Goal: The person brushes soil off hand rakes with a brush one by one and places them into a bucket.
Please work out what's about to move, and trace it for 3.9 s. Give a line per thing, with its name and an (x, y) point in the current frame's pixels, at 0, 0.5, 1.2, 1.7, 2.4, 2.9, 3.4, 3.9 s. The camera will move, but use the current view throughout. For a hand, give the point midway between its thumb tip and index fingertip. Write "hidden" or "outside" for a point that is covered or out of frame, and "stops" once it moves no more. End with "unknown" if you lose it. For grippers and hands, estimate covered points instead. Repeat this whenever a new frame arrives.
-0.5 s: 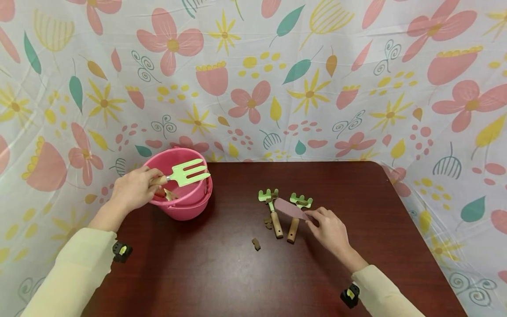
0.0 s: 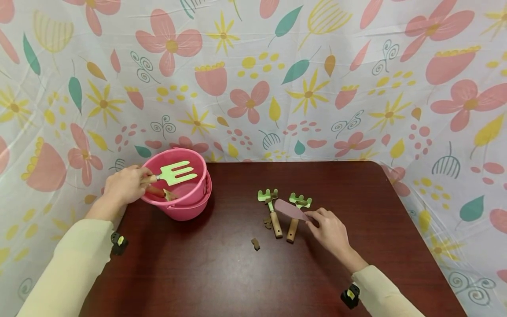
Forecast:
green hand fork with wooden handle: (167, 174) (169, 179) (173, 182) (175, 187) (167, 192) (161, 190) stops
left hand: (160, 179) (166, 181) (173, 184) (176, 189) (174, 194) (176, 188) (193, 172) (212, 176)

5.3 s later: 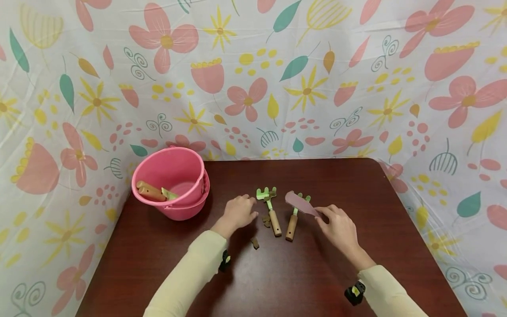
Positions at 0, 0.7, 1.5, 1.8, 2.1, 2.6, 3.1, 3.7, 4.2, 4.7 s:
green hand rake with wooden handle: (271, 209) (271, 209) (270, 207) (273, 208) (273, 208) (271, 206) (266, 204) stops
left hand: (265, 209) (280, 215) (283, 218) (282, 220) (281, 219) (278, 214) (270, 210) (268, 209) (266, 211) (264, 210)

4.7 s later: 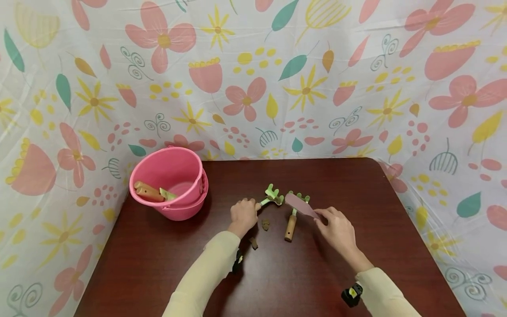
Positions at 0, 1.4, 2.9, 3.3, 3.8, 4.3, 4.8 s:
green hand rake with wooden handle: (261, 203) (253, 202) (249, 203) (244, 200) (241, 198) (244, 201) (248, 204)
pink cleaning brush: (303, 207) (288, 202) (275, 204) (276, 207) (278, 211) (274, 205) (270, 201)
left hand: (263, 211) (253, 209) (248, 210) (243, 208) (241, 206) (244, 209) (249, 212)
right hand: (323, 216) (307, 210) (292, 211) (293, 215) (297, 218) (293, 213) (288, 208)

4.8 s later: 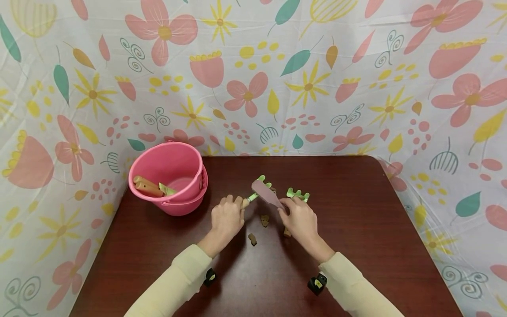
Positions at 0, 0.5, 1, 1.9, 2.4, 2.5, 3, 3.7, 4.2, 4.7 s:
green hand rake with wooden handle: (248, 200) (249, 199) (247, 196) (240, 195) (241, 198) (241, 199) (247, 204) (253, 210) (258, 213) (257, 214)
pink cleaning brush: (270, 197) (270, 197) (272, 200) (282, 204) (287, 201) (287, 200) (288, 198) (283, 197) (273, 195) (275, 195)
left hand: (249, 208) (250, 207) (247, 203) (243, 203) (246, 206) (247, 207) (254, 214) (261, 220) (266, 223) (267, 224)
right hand: (288, 205) (287, 207) (289, 210) (302, 213) (306, 210) (307, 209) (307, 206) (303, 204) (293, 203) (294, 203)

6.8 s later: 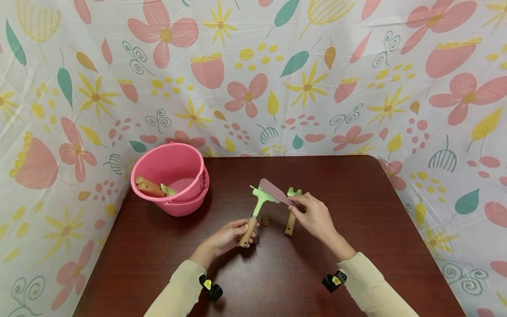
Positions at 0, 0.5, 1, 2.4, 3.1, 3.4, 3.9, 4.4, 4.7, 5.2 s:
green hand rake with wooden handle: (254, 216) (249, 212) (245, 207) (218, 178) (197, 166) (187, 165) (180, 165) (173, 163) (169, 165) (169, 165)
pink cleaning brush: (279, 195) (286, 197) (290, 197) (292, 197) (292, 198) (292, 198) (293, 199) stops
left hand: (262, 226) (257, 223) (252, 216) (223, 189) (201, 176) (192, 174) (182, 172) (171, 169) stops
right hand: (297, 204) (304, 205) (309, 206) (310, 207) (310, 207) (311, 207) (311, 208) stops

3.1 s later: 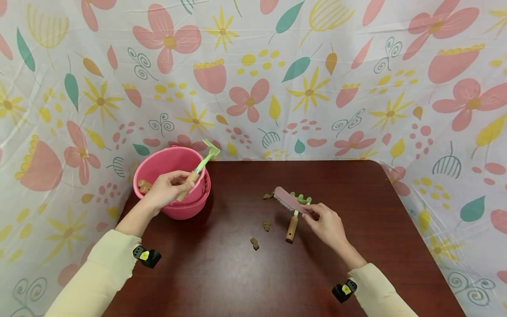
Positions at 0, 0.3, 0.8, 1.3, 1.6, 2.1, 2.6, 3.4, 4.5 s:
green hand rake with wooden handle: (198, 170) (189, 169) (182, 169) (174, 167) (171, 169) (171, 169) (174, 172) (175, 183) (168, 191)
left hand: (202, 180) (193, 178) (184, 176) (173, 172) (169, 172) (170, 171) (174, 175) (175, 184) (175, 188)

